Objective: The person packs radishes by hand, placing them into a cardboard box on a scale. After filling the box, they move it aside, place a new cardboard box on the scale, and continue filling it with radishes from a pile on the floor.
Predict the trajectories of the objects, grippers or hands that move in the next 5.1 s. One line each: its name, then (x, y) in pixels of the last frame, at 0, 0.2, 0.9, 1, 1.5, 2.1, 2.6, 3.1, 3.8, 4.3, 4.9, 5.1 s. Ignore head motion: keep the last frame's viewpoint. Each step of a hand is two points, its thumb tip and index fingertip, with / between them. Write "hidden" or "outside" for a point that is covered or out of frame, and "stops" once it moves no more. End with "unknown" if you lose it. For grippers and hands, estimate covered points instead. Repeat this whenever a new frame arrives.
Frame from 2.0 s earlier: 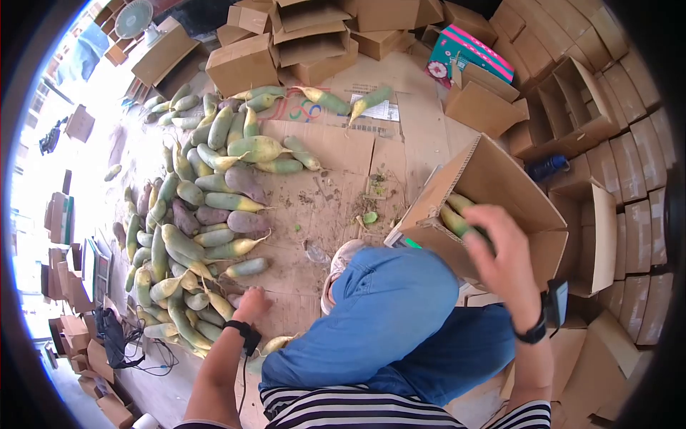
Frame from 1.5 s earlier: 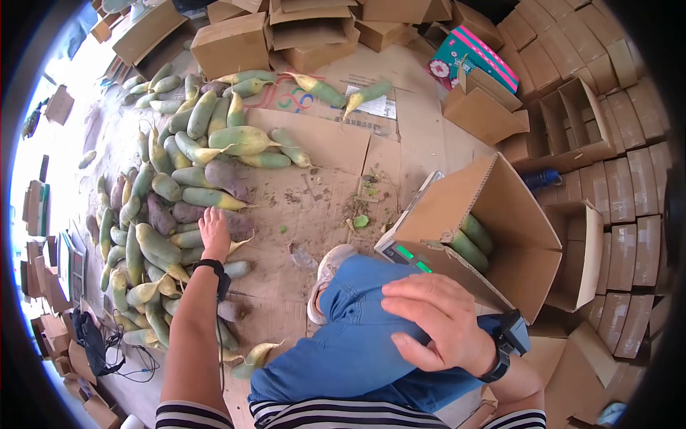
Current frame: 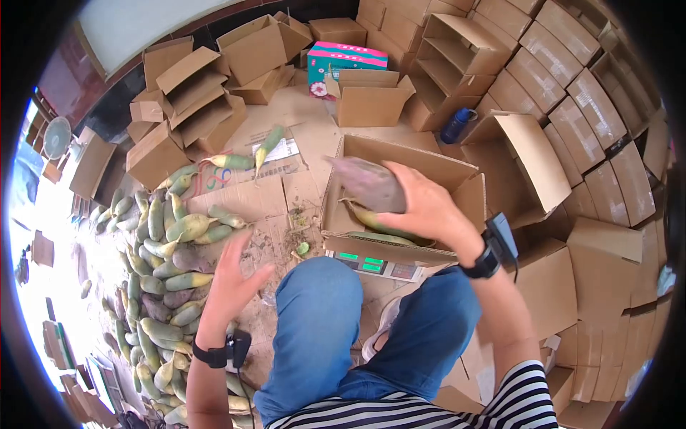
purple radish: (371, 184) (398, 224) hidden hidden hidden (378, 225) stops
plump yellow-green radish: (209, 371) (209, 371) (209, 371) (209, 371) (212, 374) (175, 333) (376, 190) (388, 210) (394, 210) stops
curved green radish with yellow tail: (272, 399) (272, 399) (272, 399) (272, 399) (272, 399) (272, 399) (272, 399) (272, 399) (274, 398) (221, 336) (341, 207) (421, 196)
left hand: (271, 269)/(249, 234) (261, 358)/(249, 347) (243, 394)/(235, 394) (231, 389)/(224, 389) (220, 366)/(213, 374) (201, 325)/(182, 311) (276, 270)/(247, 228) (244, 393)/(235, 390) (284, 392)/(269, 387) (220, 340)/(207, 328) (245, 296)/(230, 258) (256, 324)/(248, 313)
right hand: (382, 217)/(390, 162) (405, 238)/(407, 208) (357, 263)/(337, 249) (315, 304)/(296, 285) (281, 311)/(270, 293) (281, 315)/(266, 298) (405, 219)/(408, 165) (419, 203)/(408, 191) (287, 311)/(274, 293) (286, 311)/(275, 297) (385, 243)/(379, 179) (451, 215)/(447, 175)

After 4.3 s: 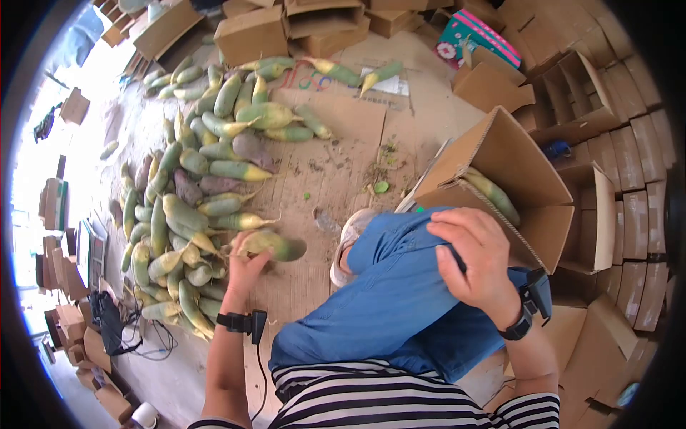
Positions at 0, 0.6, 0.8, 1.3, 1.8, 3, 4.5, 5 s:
curved green radish with yellow tail: (271, 246) (537, 174) (544, 198) (495, 196) (509, 186) stops
pale green radish: (199, 276) (199, 276) (199, 276) (199, 276) (200, 275) (249, 258) (490, 187) (490, 187)
left hand: (269, 250)/(259, 231) (404, 212)/(387, 160) (327, 247)/(318, 230) (258, 278)/(253, 283) (216, 286)/(209, 285) (242, 253)/(235, 251) (231, 316)/(226, 317) (245, 315)/(247, 319)
right hand: (441, 249)/(440, 229) (548, 223)/(581, 174) (557, 227)/(571, 194) (512, 226)/(518, 199) (517, 198)/(512, 176) (470, 213)/(454, 195) (511, 202)/(519, 163) (422, 254)/(417, 219)

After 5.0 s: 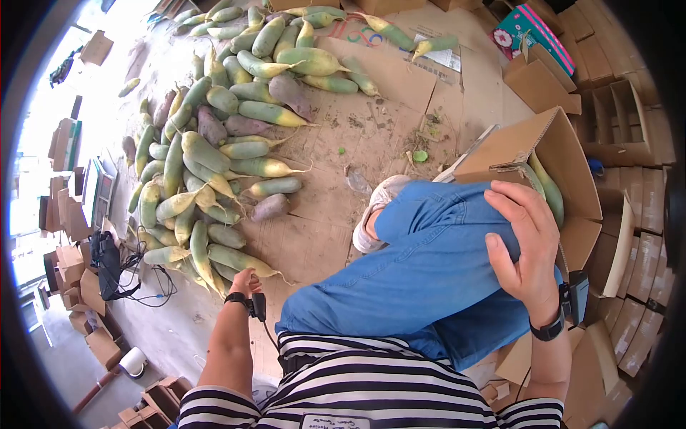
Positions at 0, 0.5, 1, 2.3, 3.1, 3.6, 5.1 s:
long light green radish: (239, 261) (240, 253) (417, 181) (543, 201) (602, 212) (540, 196) (543, 224)
left hand: (253, 268)/(254, 272) (245, 240)/(255, 245) (325, 201)/(331, 180) (316, 221)/(312, 218) (341, 200)/(338, 189) (446, 236)/(417, 156) (574, 282)/(603, 229)
right hand: (493, 237)/(497, 197) (491, 237)/(499, 200) (502, 240)/(513, 207) (527, 216)/(534, 198) (579, 210)/(596, 187) (528, 205)/(534, 188) (598, 246)/(602, 241)

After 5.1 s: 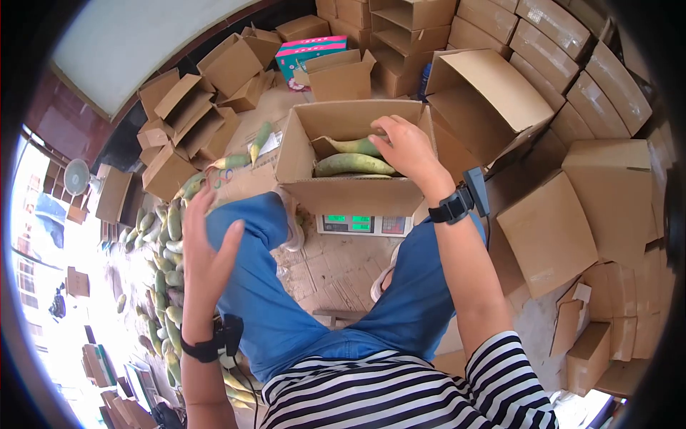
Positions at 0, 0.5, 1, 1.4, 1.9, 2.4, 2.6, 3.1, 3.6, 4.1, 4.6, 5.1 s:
purple radish: (344, 174) (344, 174) (344, 174) (360, 173) (473, 294) (483, 314) (485, 314) hidden hidden hidden hidden hidden
plump yellow-green radish: hidden (392, 162) (392, 162) (410, 170) hidden hidden hidden hidden hidden hidden hidden hidden
curved green radish with yellow tail: (359, 147) (359, 147) (359, 147) (388, 146) (506, 291) (510, 312) (511, 312) (531, 355) (519, 380) stops
pale green radish: (354, 164) (354, 164) (354, 164) (370, 169) (482, 287) (491, 311) (495, 311) (520, 350) (518, 372) stops
long light green radish: (362, 177) (362, 177) (362, 177) (370, 185) (469, 307) (486, 332) (490, 331) (510, 365) (519, 372) (519, 372) hidden hidden
open cardboard packing box: (357, 158) (357, 158) (364, 153) (381, 157) (497, 291) (505, 321) (508, 321) (532, 358) (509, 376) (527, 344) stops
left hand: (233, 223)/(205, 193) (284, 150)/(271, 146) (291, 158)/(285, 154) (306, 150)/(300, 146) (460, 249)/(454, 242) (469, 286)/(464, 280) (474, 287)/(468, 280) (499, 331)/(497, 323) (490, 285)/(499, 262) (255, 205)/(247, 184) (241, 211)/(233, 198) (254, 204)/(243, 190)
right hand: (374, 137)/(378, 127) (440, 139)/(443, 138) (423, 141)/(438, 152) (452, 161)/(461, 171) (531, 348)/(525, 360) (537, 356)/(535, 367) (537, 358)/(536, 369) (549, 401)/(544, 412) (517, 427)/outside (622, 248)/(631, 237) (573, 221)/(586, 215) (564, 241)/(574, 236)

